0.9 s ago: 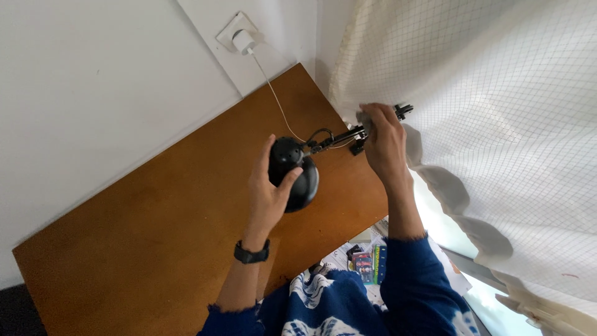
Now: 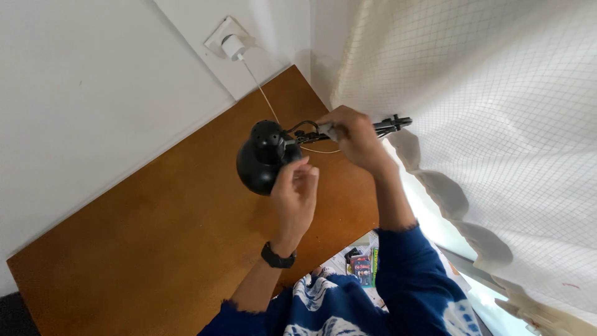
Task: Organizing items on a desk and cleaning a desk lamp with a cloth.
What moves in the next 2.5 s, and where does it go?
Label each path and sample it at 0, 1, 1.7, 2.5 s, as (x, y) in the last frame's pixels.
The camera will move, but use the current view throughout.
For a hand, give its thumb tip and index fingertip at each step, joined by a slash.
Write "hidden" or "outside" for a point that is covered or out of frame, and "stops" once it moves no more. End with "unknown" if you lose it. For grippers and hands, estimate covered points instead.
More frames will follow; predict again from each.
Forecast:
small grey cloth: (328, 130) (331, 141) (310, 146) (351, 146)
left hand: (311, 172)/(301, 159) (294, 152)/(305, 140) (291, 149)/(305, 140) (300, 151)/(303, 140)
right hand: (342, 130)/(329, 123) (339, 144)/(337, 139) (319, 144)/(318, 140) (359, 155)/(360, 153)

